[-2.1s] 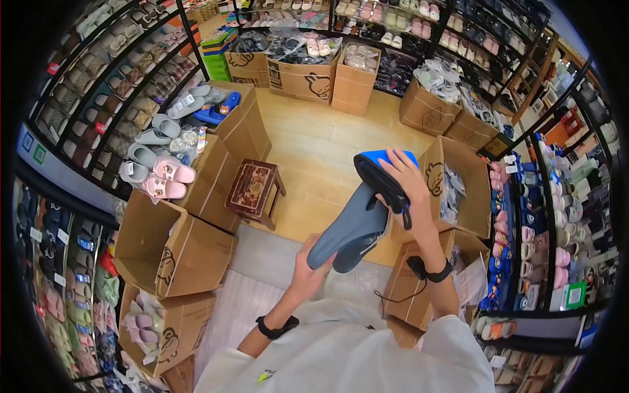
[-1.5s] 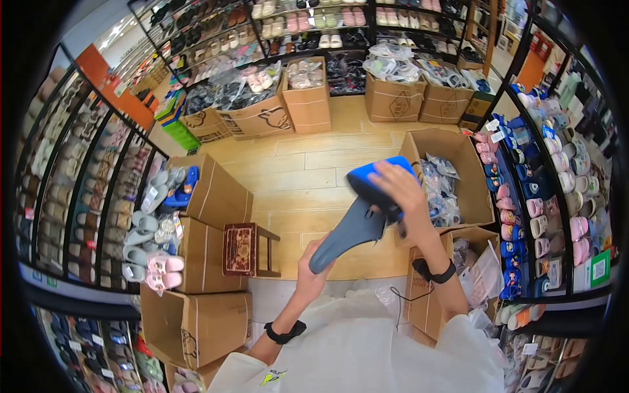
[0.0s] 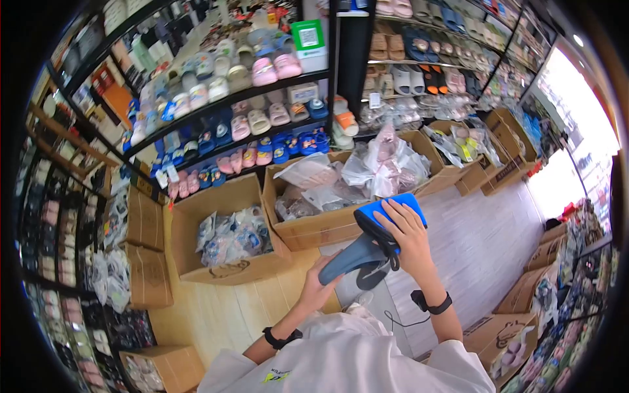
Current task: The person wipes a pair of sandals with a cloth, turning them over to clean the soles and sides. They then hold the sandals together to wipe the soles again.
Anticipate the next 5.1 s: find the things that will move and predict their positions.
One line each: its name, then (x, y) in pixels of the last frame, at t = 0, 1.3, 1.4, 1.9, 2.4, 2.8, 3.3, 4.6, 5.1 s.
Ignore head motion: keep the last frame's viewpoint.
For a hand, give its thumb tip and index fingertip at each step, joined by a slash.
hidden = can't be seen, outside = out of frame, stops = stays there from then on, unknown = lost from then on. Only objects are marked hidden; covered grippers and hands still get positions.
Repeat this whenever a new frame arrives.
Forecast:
pair of gray-blue slide sandals: (358, 257) (473, 189) (477, 181) (502, 164) (520, 154) (533, 162) (547, 172) (562, 161) (573, 180)
blue and black cleaning cloth: (389, 222) (490, 166) (496, 159) (508, 156) (523, 148) (549, 154) (547, 160) (572, 157) (574, 166)
left hand: (341, 275)/(341, 260) (474, 197)/(474, 186) (477, 190)/(478, 174) (484, 188)/(487, 169) (506, 175)/(509, 162) (523, 169)/(529, 156) (533, 179)/(536, 171) (556, 159)/(561, 157) (562, 176)/(566, 176)
right hand: (383, 245)/(375, 215) (489, 177)/(484, 160) (495, 171)/(491, 153) (507, 168)/(507, 150) (522, 157)/(520, 143) (546, 155)/(550, 149) (543, 163)/(544, 153) (571, 157)/(573, 156) (572, 167)/(573, 160)

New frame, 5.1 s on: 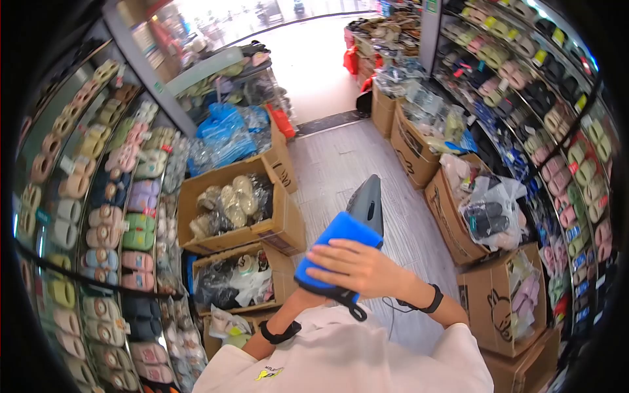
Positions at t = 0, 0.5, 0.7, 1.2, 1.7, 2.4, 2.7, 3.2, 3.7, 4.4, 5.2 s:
pair of gray-blue slide sandals: (366, 208) (447, 237) (477, 253) (538, 270) (522, 314) (437, 297) (417, 287) (412, 258) (392, 131) (378, 111) (387, 124)
blue and black cleaning cloth: (338, 257) (493, 208) (521, 231) (532, 253) (554, 327) (465, 329) (429, 327) (415, 183) (394, 111) (374, 80) (391, 102)
left hand: (344, 293)/(348, 260) (400, 273)/(428, 232) (431, 275)/(462, 243) (484, 280)/(508, 267) (507, 291)/(529, 308) (433, 282)/(444, 317) (417, 238)/(434, 284) (387, 185)/(414, 224) (381, 118)/(402, 129) (363, 89)/(383, 116) (377, 112)/(397, 127)
right hand: (340, 283)/(312, 269) (491, 209)/(490, 201) (514, 232)/(526, 220) (514, 263)/(528, 237) (546, 319)/(561, 320) (457, 305)/(476, 315) (429, 312)/(436, 342) (405, 163)/(427, 170) (386, 102)/(400, 116) (372, 77)/(382, 75) (388, 97)/(398, 106)

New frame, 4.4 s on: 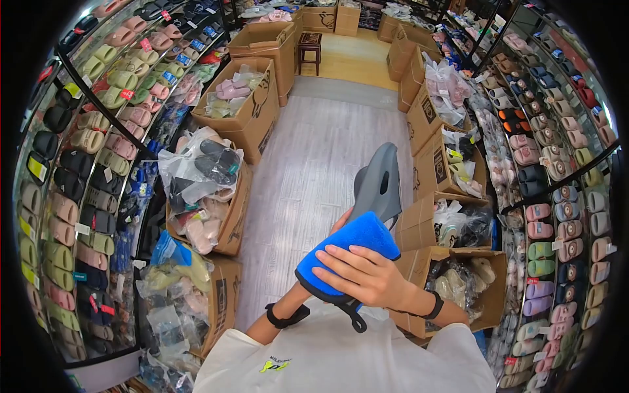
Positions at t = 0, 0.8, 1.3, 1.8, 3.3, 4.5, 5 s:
pair of gray-blue slide sandals: (375, 195) (362, 188) (368, 86) (381, 67) (363, 12) (397, 7) (439, 21)
blue and black cleaning cloth: (347, 259) (386, 151) (384, 76) (398, 41) (357, 1) outside (460, 29)
left hand: (364, 263)/(352, 212) (353, 228)/(353, 176) (368, 139)/(357, 105) (375, 92)/(372, 66) (356, 24)/(353, 22) (392, 10)/(397, 7) (422, 18)/(435, 21)
right hand: (340, 278)/(322, 267) (375, 173)/(380, 142) (379, 94)/(372, 76) (401, 46)/(394, 41) (357, 4)/outside outside (461, 25)/(464, 31)

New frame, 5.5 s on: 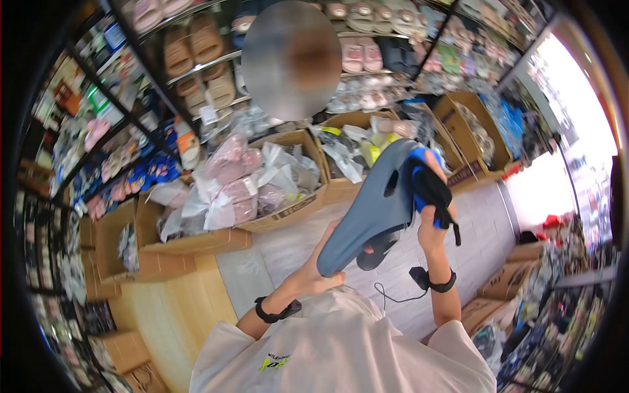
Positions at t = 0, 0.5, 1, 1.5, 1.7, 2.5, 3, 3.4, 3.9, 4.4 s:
pair of gray-blue slide sandals: (374, 211) (409, 266) (352, 322) (293, 348) (271, 332) (268, 261) (336, 173) (371, 187) (433, 138) (450, 146)
blue and black cleaning cloth: (427, 183) (456, 306) (434, 342) (381, 351) (355, 354) (296, 281) (309, 234) (428, 177) (438, 136) (480, 135)
left hand: (342, 278)/(350, 220) (359, 317)/(383, 287) (280, 351)/(310, 331) (236, 359)/(271, 346) (226, 331)/(247, 310) (248, 249)/(261, 233) (306, 184)/(325, 186) (353, 172)/(364, 171) (412, 126)/(425, 135) (433, 135)/(443, 132)
right hand: (427, 203)/(423, 168) (425, 335)/(448, 300) (435, 350)/(436, 331) (365, 353)/(379, 333) (339, 351)/(363, 333) (264, 277)/(323, 255) (293, 249)/(281, 233) (410, 175)/(443, 160) (410, 145)/(429, 126) (469, 129)/(489, 133)

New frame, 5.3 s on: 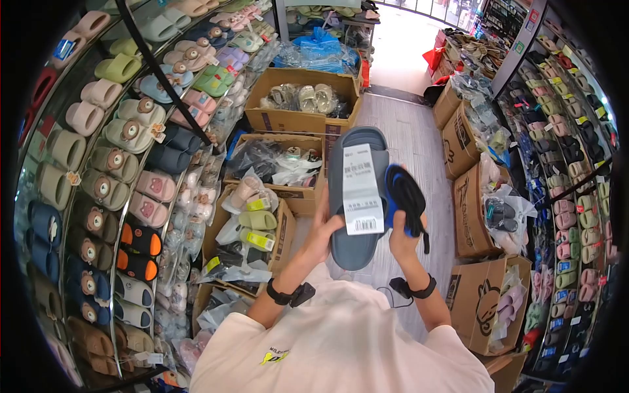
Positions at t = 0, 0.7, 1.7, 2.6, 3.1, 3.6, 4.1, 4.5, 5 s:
pair of gray-blue slide sandals: (358, 196) (397, 116) (414, 78) (437, 49) (431, 41) (415, 31) (412, 26) (417, 20) (431, 22)
blue and black cleaning cloth: (403, 198) (427, 135) (437, 87) (436, 51) (442, 26) (423, 18) (427, 29) (430, 22) (442, 23)
left hand: (345, 217)/(333, 181) (394, 130)/(380, 115) (415, 84)/(403, 67) (438, 61)/(429, 49) (430, 47)/(426, 37) (419, 36)/(412, 27) (413, 28)/(404, 24) (417, 20)/(412, 21) (424, 16)/(428, 24)
right hand: (397, 208)/(398, 183) (423, 145)/(422, 129) (434, 84)/(432, 87) (436, 56)/(428, 47) (438, 28)/(441, 22) (421, 23)/(418, 17) (424, 28)/(423, 31) (429, 21)/(428, 22) (440, 22)/(440, 24)

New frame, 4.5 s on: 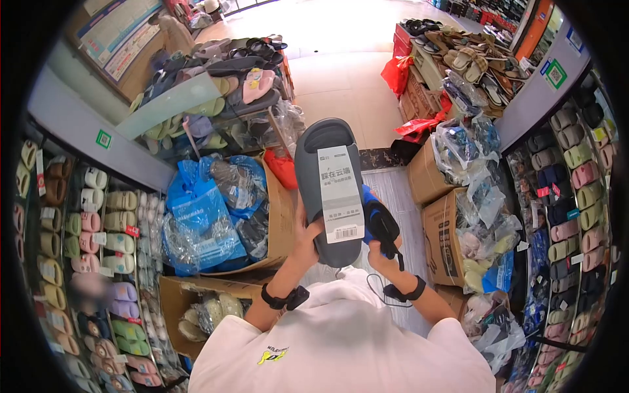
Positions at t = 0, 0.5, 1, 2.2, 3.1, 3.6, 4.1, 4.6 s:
pair of gray-blue slide sandals: (330, 192) (388, 157) (390, 112) (469, 127) (532, 233) (522, 307) (527, 350) (509, 379)
blue and black cleaning cloth: (379, 222) (428, 144) (425, 115) (462, 165) (510, 256) (509, 336) (508, 373) (503, 370)
left hand: (326, 222)/(317, 189) (359, 156)/(379, 155) (370, 88)/(396, 101) (467, 107)/(477, 128) (541, 209)/(536, 235) (540, 288)/(528, 307) (537, 345)/(529, 350) (521, 370)/(511, 377)
right hand: (371, 237)/(370, 207) (422, 149)/(418, 145) (419, 116)/(420, 113) (452, 164)/(462, 161) (503, 244)/(512, 253) (513, 334)/(509, 334) (513, 368)/(507, 368) (509, 349)/(510, 363)

